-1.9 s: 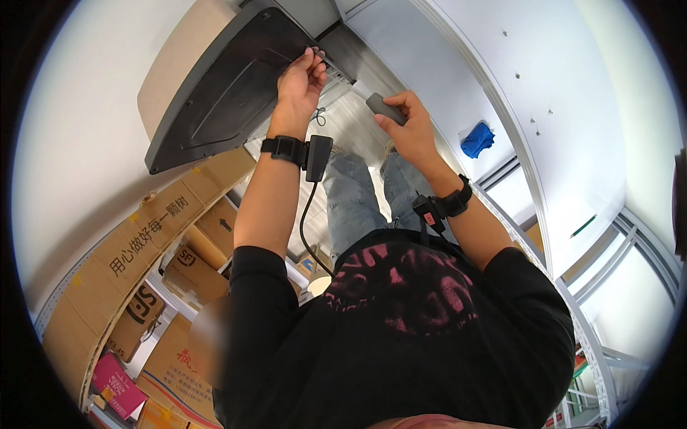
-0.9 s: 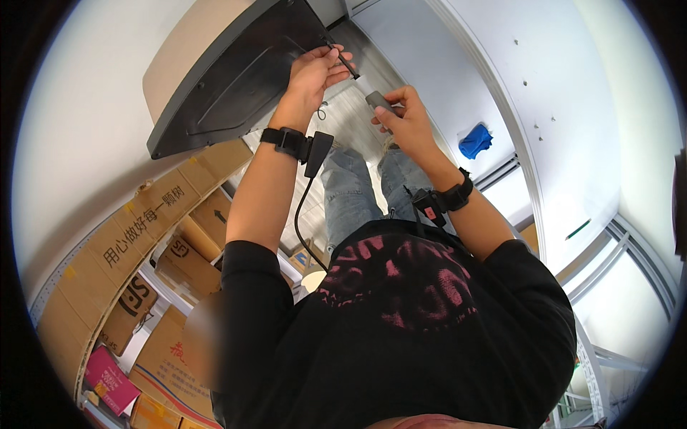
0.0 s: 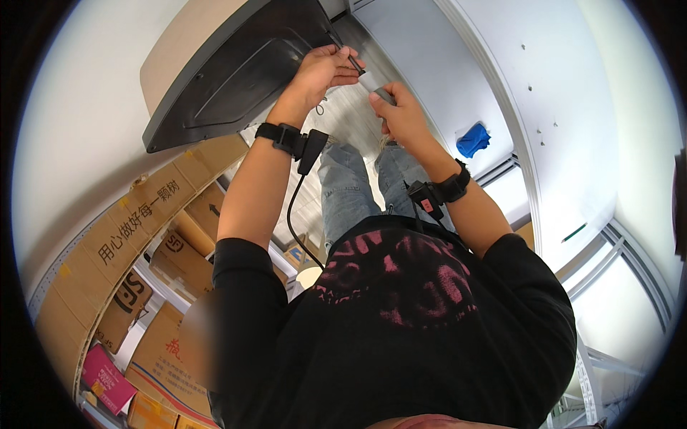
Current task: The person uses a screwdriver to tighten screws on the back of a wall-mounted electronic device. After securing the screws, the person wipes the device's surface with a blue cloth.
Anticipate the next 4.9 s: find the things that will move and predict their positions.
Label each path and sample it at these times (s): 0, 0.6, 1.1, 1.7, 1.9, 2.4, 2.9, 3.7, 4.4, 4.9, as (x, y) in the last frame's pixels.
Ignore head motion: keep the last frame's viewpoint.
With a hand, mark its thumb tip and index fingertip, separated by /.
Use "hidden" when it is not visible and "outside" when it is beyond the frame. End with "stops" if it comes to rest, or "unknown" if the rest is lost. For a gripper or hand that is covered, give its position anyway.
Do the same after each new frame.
gray-handled screwdriver: (369, 83) (367, 84) (362, 85) (366, 87) (364, 88) (365, 86) (360, 85) (362, 87) (367, 89) (461, 116)
left hand: (346, 46)/(355, 56) (361, 63)/(364, 64) (364, 72)/(362, 64) (361, 75)/(366, 60) (361, 76)/(364, 61) (363, 74)/(361, 61) (361, 76)/(360, 64) (361, 76)/(361, 65) (367, 74)/(364, 66) (453, 100)/(458, 88)
right hand: (369, 96)/(378, 100) (365, 94)/(376, 95) (359, 94)/(364, 108) (359, 103)/(365, 110) (361, 101)/(367, 106) (360, 99)/(372, 95) (353, 110)/(372, 91) (366, 92)/(365, 101) (373, 102)/(380, 96) (462, 145)/(472, 128)

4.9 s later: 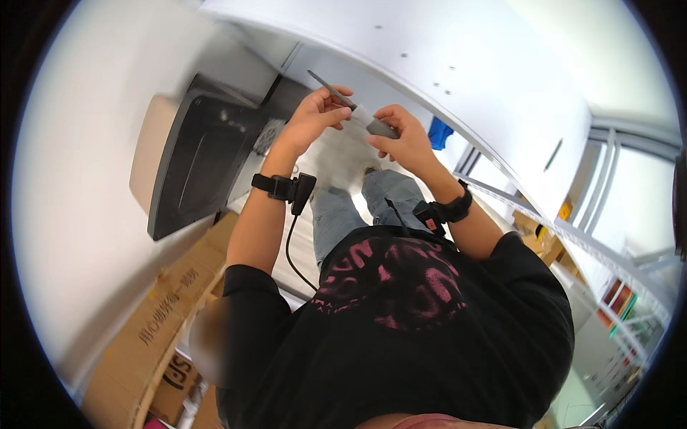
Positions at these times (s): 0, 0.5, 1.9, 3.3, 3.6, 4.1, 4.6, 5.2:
gray-handled screwdriver: (363, 116) (486, 139) (274, 232) (236, 231) (239, 230) (237, 231) stops
small metal screw: (436, 84) (435, 82) (233, 228) hidden hidden hidden hidden hidden
left hand: (348, 107)/(352, 95) (431, 87)/(430, 79) (233, 224)/(238, 222) (207, 211)/(195, 207) (212, 208)/(194, 203) (215, 213)/(195, 203) (211, 218)/(216, 210) (213, 222)/(221, 217)
right hand: (372, 139)/(379, 120) (480, 160)/(489, 149) (286, 242)/(280, 230) (244, 242)/(247, 231) (243, 238)/(250, 229) (240, 239)/(246, 234) stops

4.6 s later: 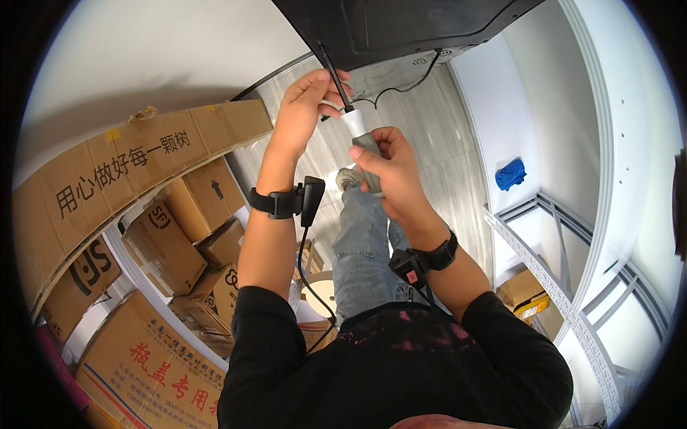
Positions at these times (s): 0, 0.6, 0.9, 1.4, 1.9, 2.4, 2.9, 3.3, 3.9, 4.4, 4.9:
gray-handled screwdriver: (354, 122) (356, 122) (351, 124) (357, 122) (353, 121) (354, 126) (364, 138) (496, 179) (591, 229) (599, 227) (598, 221)
left hand: (328, 74)/(341, 71) (339, 82)/(354, 84) (338, 89)/(351, 84) (348, 90)/(356, 88) (361, 117)/(361, 106) (352, 105)/(359, 91) (361, 112)/(366, 85) (492, 159)/(495, 145) (609, 176)/(614, 167) (611, 154)/(611, 150) (612, 154)/(610, 151)
right hand: (366, 134)/(361, 139) (373, 139)/(362, 144) (366, 140)/(358, 142) (369, 139)/(364, 140) (368, 142)/(361, 145) (366, 147)/(357, 149) (379, 160)/(366, 158) (494, 206)/(497, 195) (583, 244)/(586, 241) (592, 243)/(594, 238) (591, 238)/(592, 232)

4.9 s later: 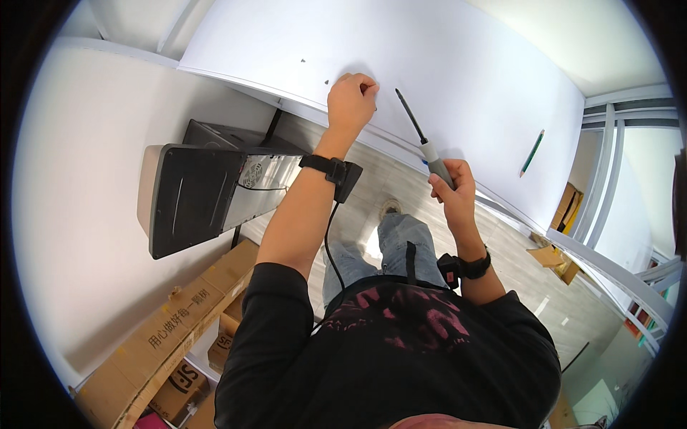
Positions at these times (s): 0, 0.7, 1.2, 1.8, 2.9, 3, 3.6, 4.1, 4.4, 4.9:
gray-handled screwdriver: (429, 151) (361, 184) (303, 223) (284, 194) (271, 171) (272, 172) (275, 174) stops
small metal screw: hidden (292, 151) (254, 210) (249, 171) (243, 156) stops
left hand: (373, 86)/(370, 86) (286, 149)/(292, 148) (253, 207)/(259, 206) (248, 171)/(253, 169) (244, 159)/(247, 158) (244, 160)/(247, 158) (249, 159)/(250, 157) stops
right hand: (431, 177)/(440, 164) (374, 207)/(378, 188) (316, 236)/(315, 221) (294, 208)/(295, 196) (281, 180)/(287, 172) (281, 180)/(288, 173) (285, 183)/(295, 174) (290, 179)/(296, 177) (291, 181)/(295, 179) (298, 180)/(298, 180)

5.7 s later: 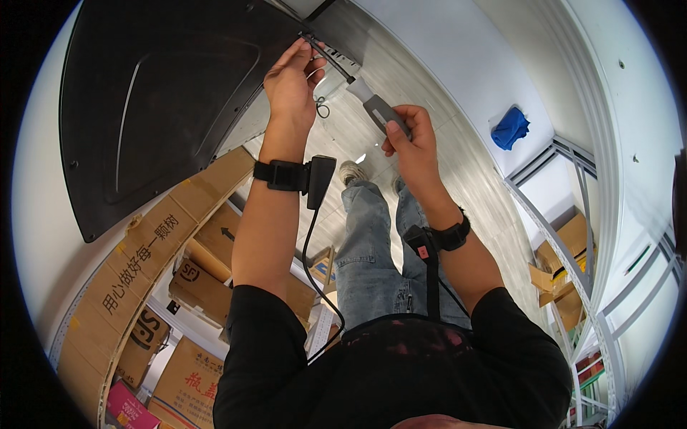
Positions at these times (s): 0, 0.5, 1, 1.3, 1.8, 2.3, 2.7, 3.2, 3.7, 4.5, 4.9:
gray-handled screwdriver: (360, 89) (364, 92) (369, 96) (375, 104) (331, 160) (278, 189) (267, 187) (262, 189) (257, 192) stops
small metal screw: (303, 35) (302, 36) (302, 40) (310, 51) (264, 139) (226, 161) (216, 153) (216, 153) (214, 152) hidden hidden
left hand: (306, 43)/(308, 40) (295, 42)/(305, 40) (299, 43)/(308, 40) (304, 52)/(310, 51) (257, 141)/(265, 131) (222, 166)/(229, 157) (214, 156)/(222, 152) (216, 157)/(221, 154) (223, 163)/(230, 155) (229, 167)/(239, 165) (233, 167)/(243, 166)
right hand: (388, 122)/(392, 112) (394, 124)/(398, 114) (398, 127)/(402, 116) (399, 136)/(406, 121) (356, 184)/(363, 164) (296, 211)/(305, 193) (282, 213)/(292, 198) (276, 214)/(288, 201) (277, 207)/(282, 207) (276, 202)/(274, 213) (272, 205)/(272, 213)

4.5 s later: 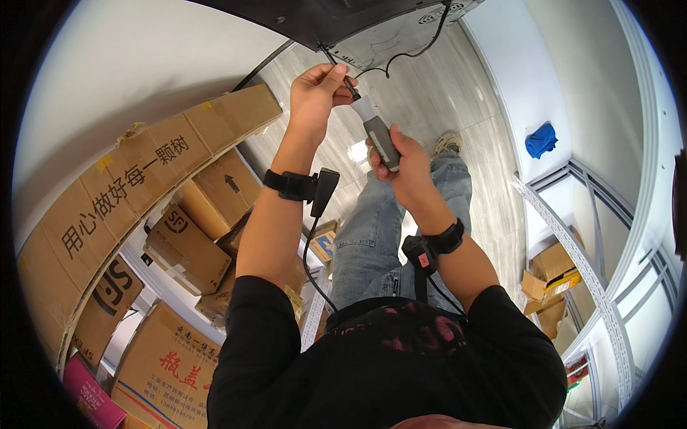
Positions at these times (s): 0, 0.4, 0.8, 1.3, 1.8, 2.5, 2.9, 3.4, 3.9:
gray-handled screwdriver: (363, 108) (363, 108) (363, 107) (360, 107) (360, 107) (362, 108) (383, 127) (449, 143) (603, 189)
left hand: (340, 66)/(349, 70) (343, 68)/(352, 74) (343, 72)/(352, 75) (344, 73)/(350, 73) (342, 73)/(347, 76) (335, 66)/(335, 52) (349, 70)/(354, 59) (418, 83)/(428, 87) (632, 124)/(629, 117)
right hand: (392, 125)/(375, 140) (388, 126)/(371, 140) (393, 122)/(374, 137) (383, 125)/(369, 137) (384, 124)/(369, 135) (377, 138)/(379, 135) (395, 155)/(399, 146) (459, 167)/(469, 154) (599, 209)/(598, 194)

